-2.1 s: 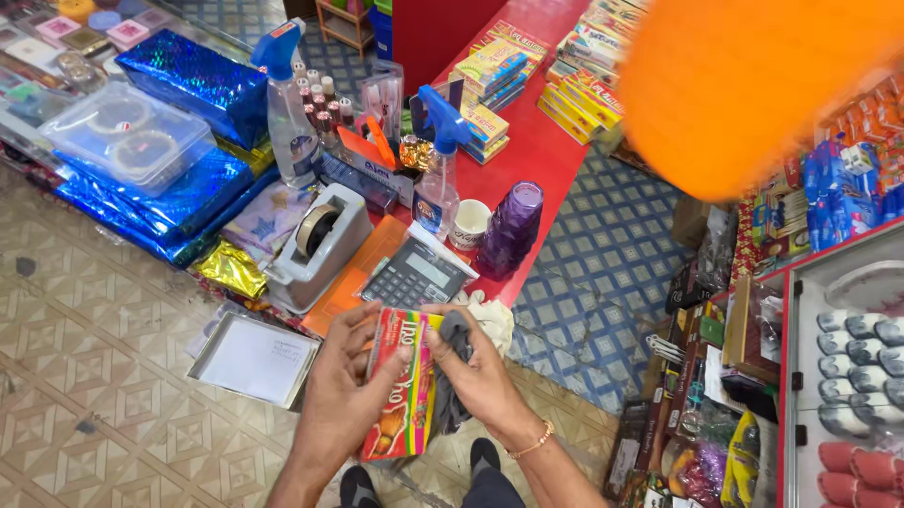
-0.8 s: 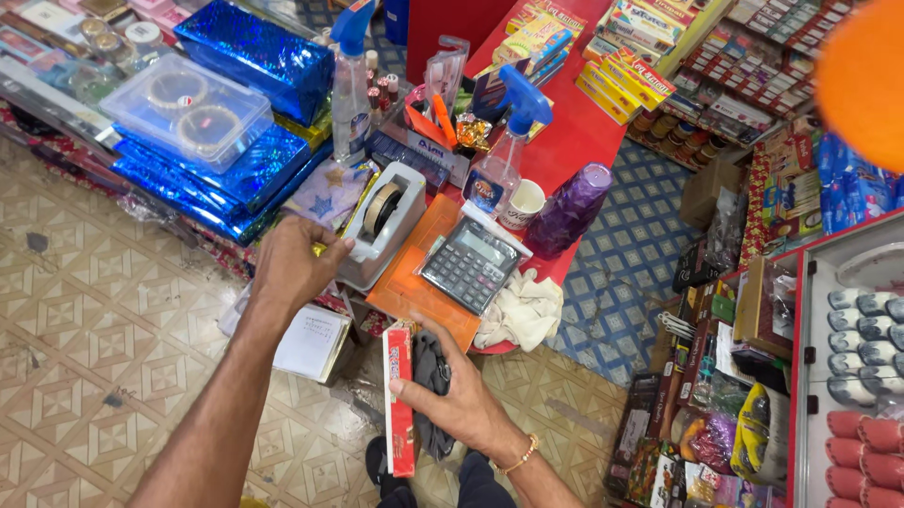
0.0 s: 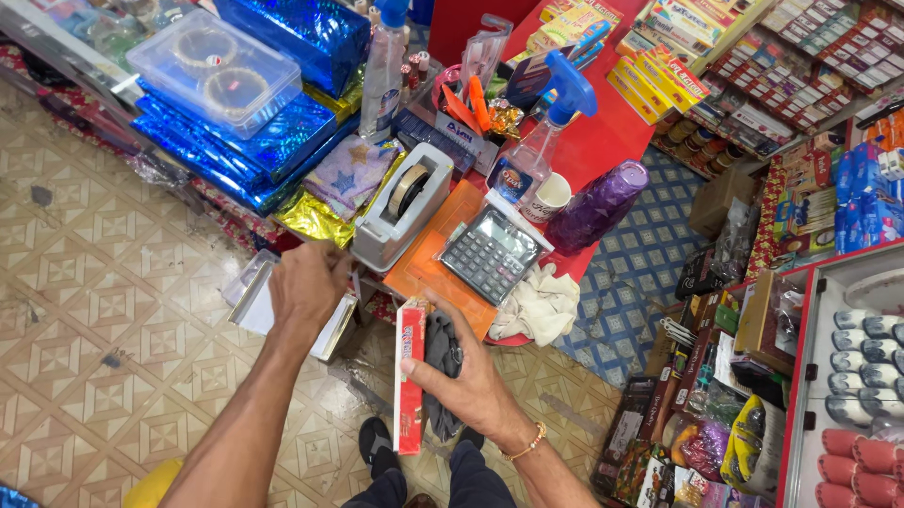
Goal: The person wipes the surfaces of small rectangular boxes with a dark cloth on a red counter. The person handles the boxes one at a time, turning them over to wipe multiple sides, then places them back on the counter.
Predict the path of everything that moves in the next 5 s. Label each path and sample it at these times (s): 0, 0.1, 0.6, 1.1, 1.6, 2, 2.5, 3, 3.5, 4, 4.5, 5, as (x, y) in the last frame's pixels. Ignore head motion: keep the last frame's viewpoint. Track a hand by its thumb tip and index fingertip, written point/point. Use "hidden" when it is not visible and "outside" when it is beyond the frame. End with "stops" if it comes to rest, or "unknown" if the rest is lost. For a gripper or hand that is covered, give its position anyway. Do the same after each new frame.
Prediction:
red and yellow printed box: (410, 378) (418, 377) (413, 363) (410, 357) (414, 355) (419, 353) (417, 358) (428, 354) (425, 347) (425, 346) (418, 347) (420, 340)
dark gray cloth: (442, 360) (450, 358) (443, 348) (438, 342) (439, 341) (444, 337) (448, 336) (451, 330) (462, 338) (461, 337) (455, 338) (459, 330)
left hand: (354, 258)/(342, 256) (343, 276)/(333, 276) (407, 305)/(411, 301) (405, 305)/(406, 301) (407, 306)/(388, 287) (408, 300)/(399, 310) (428, 320)/(399, 276) (438, 328)/(423, 276) (378, 224)/(366, 212) (378, 218)/(367, 218) (365, 231)/(360, 233) (366, 297)/(373, 294)
right hand: (407, 366)/(429, 294) (410, 365)/(435, 291) (402, 356)/(435, 280) (394, 358)/(429, 277) (401, 358)/(436, 272) (405, 353)/(439, 272) (409, 347)/(440, 272) (415, 349)/(444, 265) (449, 327)/(463, 275) (447, 325)/(457, 279) stops

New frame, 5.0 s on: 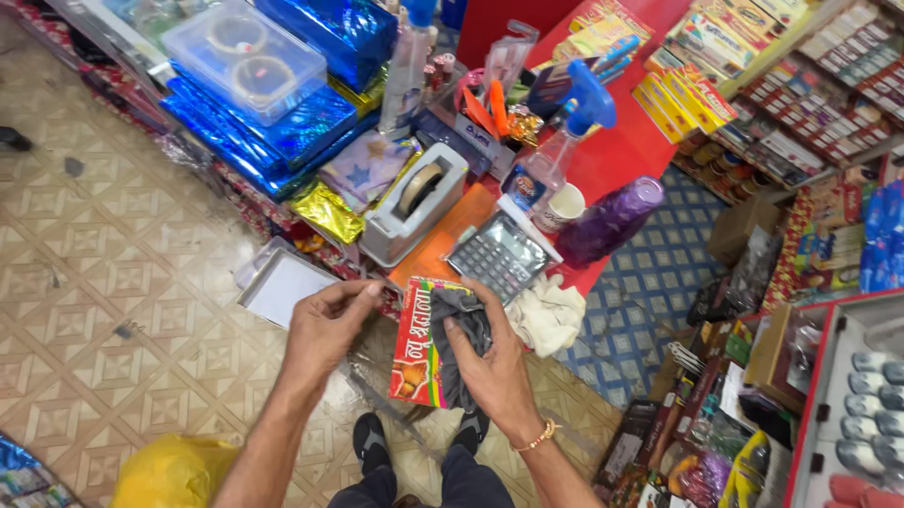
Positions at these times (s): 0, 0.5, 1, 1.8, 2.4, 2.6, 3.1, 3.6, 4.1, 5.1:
red and yellow printed box: (421, 341) (413, 345) (417, 341) (414, 343) (419, 343) (420, 345) (421, 338) (412, 330) (434, 331) (426, 304)
dark gray cloth: (460, 336) (456, 337) (454, 336) (450, 337) (451, 337) (452, 338) (454, 332) (461, 340) (457, 358) (441, 335)
left hand: (372, 294)/(379, 292) (394, 293)/(400, 285) (393, 296)/(394, 289) (392, 292)/(389, 277) (396, 295)/(387, 286) (397, 299)/(391, 291) (401, 311)/(387, 330) (399, 304)/(409, 265) (413, 299)/(433, 271) (386, 223)/(374, 223)
right hand: (450, 324)/(467, 281) (443, 325)/(459, 281) (442, 325)/(463, 281) (438, 331)/(456, 284) (437, 334)/(451, 289) (440, 334)/(453, 289) (439, 326)/(453, 279) (446, 340)/(467, 276) (435, 373)/(450, 302) (425, 351)/(454, 262)

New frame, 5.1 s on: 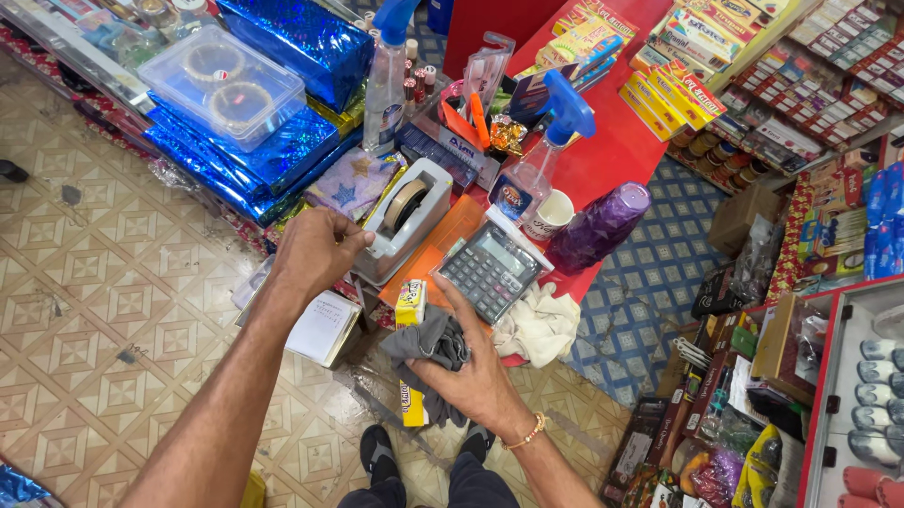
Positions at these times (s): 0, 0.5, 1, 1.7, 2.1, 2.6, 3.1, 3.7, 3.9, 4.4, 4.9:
red and yellow printed box: (411, 319) (412, 335) (424, 335) (420, 324) (416, 326) (416, 326) (426, 318) (416, 344) (407, 338) (416, 382) (414, 380)
dark gray cloth: (428, 350) (428, 369) (438, 372) (431, 370) (425, 372) (431, 369) (443, 364) (439, 379) (432, 382) (448, 388) (446, 387)
left hand: (370, 238)/(358, 238) (357, 260)/(344, 250) (370, 291)/(373, 291) (405, 341)/(407, 330) (404, 342)/(395, 320) (401, 356)/(395, 341) (415, 349)/(399, 359) (414, 354)/(405, 285) (420, 353)/(418, 302) (418, 326)/(413, 304) (374, 227)/(366, 227)
right hand: (413, 367)/(438, 274) (413, 386)/(429, 299) (421, 391)/(441, 304) (416, 394)/(427, 304) (413, 401)/(423, 311) (415, 401)/(423, 310) (413, 381)/(440, 298) (404, 407)/(436, 297) (411, 407)/(437, 302) (406, 397)/(421, 340) (399, 407)/(427, 335)

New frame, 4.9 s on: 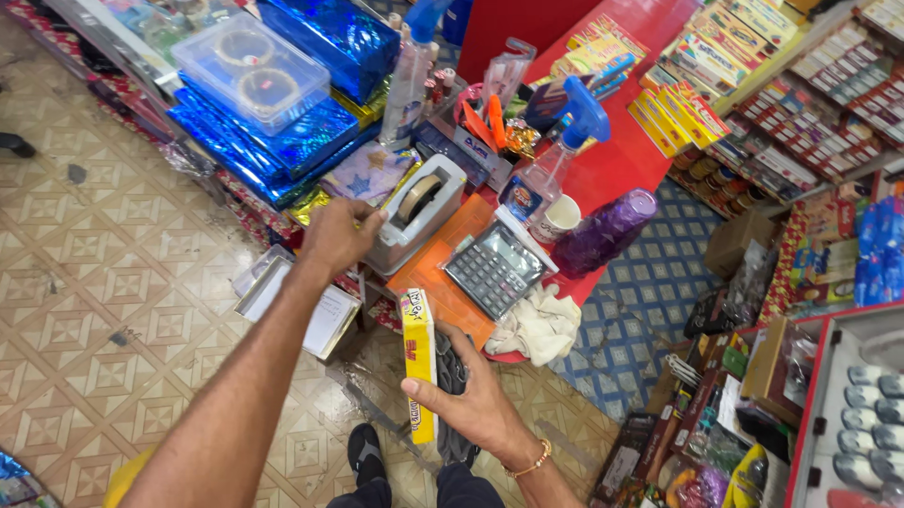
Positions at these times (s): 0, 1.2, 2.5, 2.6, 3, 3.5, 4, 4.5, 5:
red and yellow printed box: (420, 364) (423, 373) (418, 357) (418, 358) (415, 367) (415, 369) (422, 412) (427, 410) (445, 389)
dark gray cloth: (451, 373) (453, 397) (448, 371) (448, 372) (445, 380) (445, 383) (471, 459) (488, 462) (502, 448)
left hand: (384, 217)/(375, 217) (366, 241)/(357, 237) (399, 322)/(401, 313) (397, 324)/(399, 315) (399, 327)/(402, 322) (406, 334)/(406, 312) (413, 346)/(420, 335) (402, 317)/(420, 321) (440, 302)/(445, 297)
right hand: (406, 388)/(433, 323) (417, 386)/(432, 327) (404, 372)/(437, 309) (402, 375)/(439, 307) (399, 383)/(432, 315) (401, 384)/(429, 318) (436, 401)/(418, 363) (454, 396)/(415, 373) (470, 361)/(429, 364)

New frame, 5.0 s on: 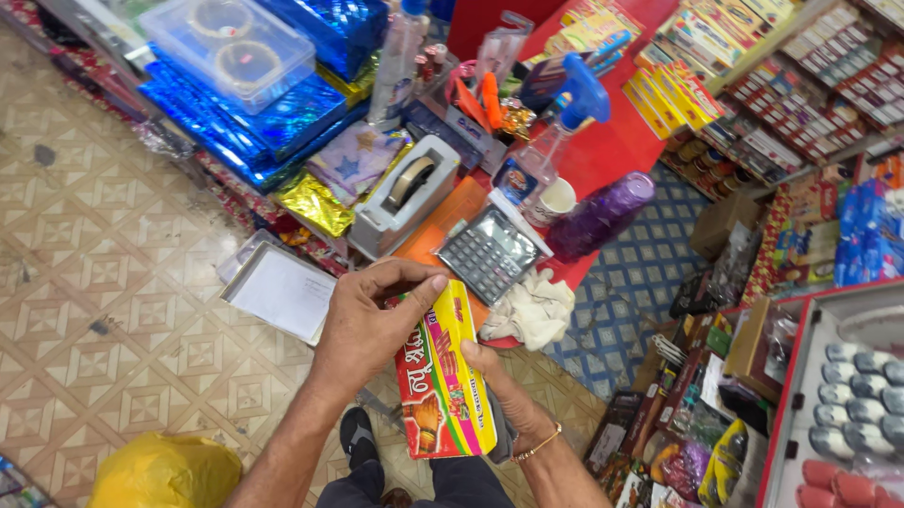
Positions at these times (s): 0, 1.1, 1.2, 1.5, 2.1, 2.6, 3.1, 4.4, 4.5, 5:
red and yellow printed box: (442, 371) (660, 363) (675, 366) (712, 338) (628, 196) (600, 170) (612, 164) (647, 154) (649, 155) (671, 163)
dark gray cloth: (499, 430) (693, 426) (709, 427) (728, 355) (711, 266) (713, 194) (624, 126) (678, 157) (678, 163) (693, 168)
left hand: (439, 283)/(443, 279) (671, 288)/(666, 283) (674, 286)/(667, 277) (731, 298)/(718, 271) (615, 170)/(592, 180) (606, 205)/(581, 152) (611, 202)/(577, 178) (662, 168)/(619, 147) (666, 169)/(624, 147) (673, 151)/(629, 145)
right hand: (467, 344)/(425, 348) (689, 344)/(620, 346) (704, 348)/(637, 341) (720, 357)/(675, 303) (701, 256)/(689, 254) (709, 194)/(697, 192) (626, 140)/(619, 113) (669, 139)/(645, 129) (668, 148)/(642, 140) (684, 156)/(649, 140)

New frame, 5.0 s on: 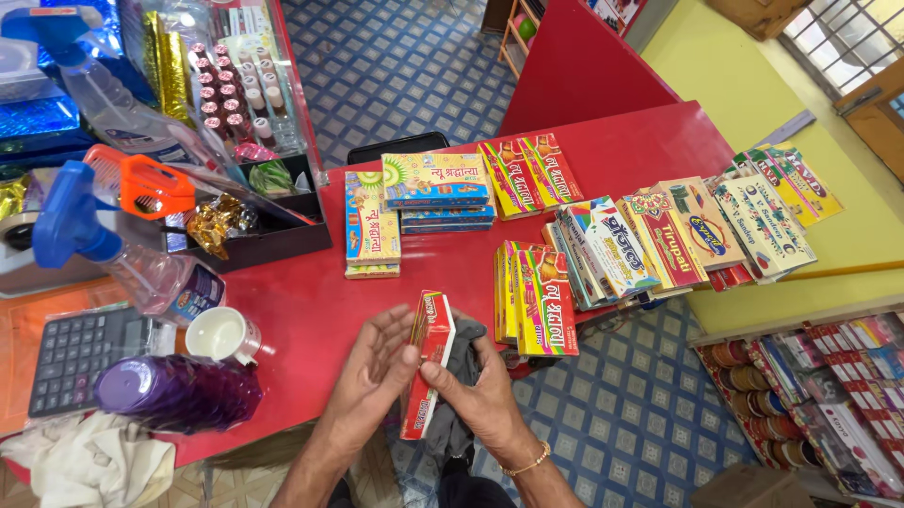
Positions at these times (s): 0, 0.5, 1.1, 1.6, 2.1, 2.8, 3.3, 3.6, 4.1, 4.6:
red and yellow printed box: (427, 364) (418, 408) (425, 401) (419, 402) (424, 363) (424, 378) (361, 467) outside outside outside
dark gray cloth: (456, 388) (464, 452) (472, 451) (451, 394) (456, 377) (458, 379) (397, 488) outside outside outside
left hand: (414, 350)/(405, 311) (421, 328)/(419, 328) (412, 324)/(418, 326) (426, 346)/(435, 332) (428, 373)/(409, 276) (428, 356)/(425, 302) (373, 405)/(390, 367) (296, 499)/(325, 444) outside outside
right hand: (426, 365)/(442, 317) (447, 378)/(417, 361) (453, 361)/(419, 356) (424, 377)/(425, 334) (416, 392)/(439, 316) (424, 376)/(440, 320) (428, 436)/(416, 410) outside/(347, 461) outside outside

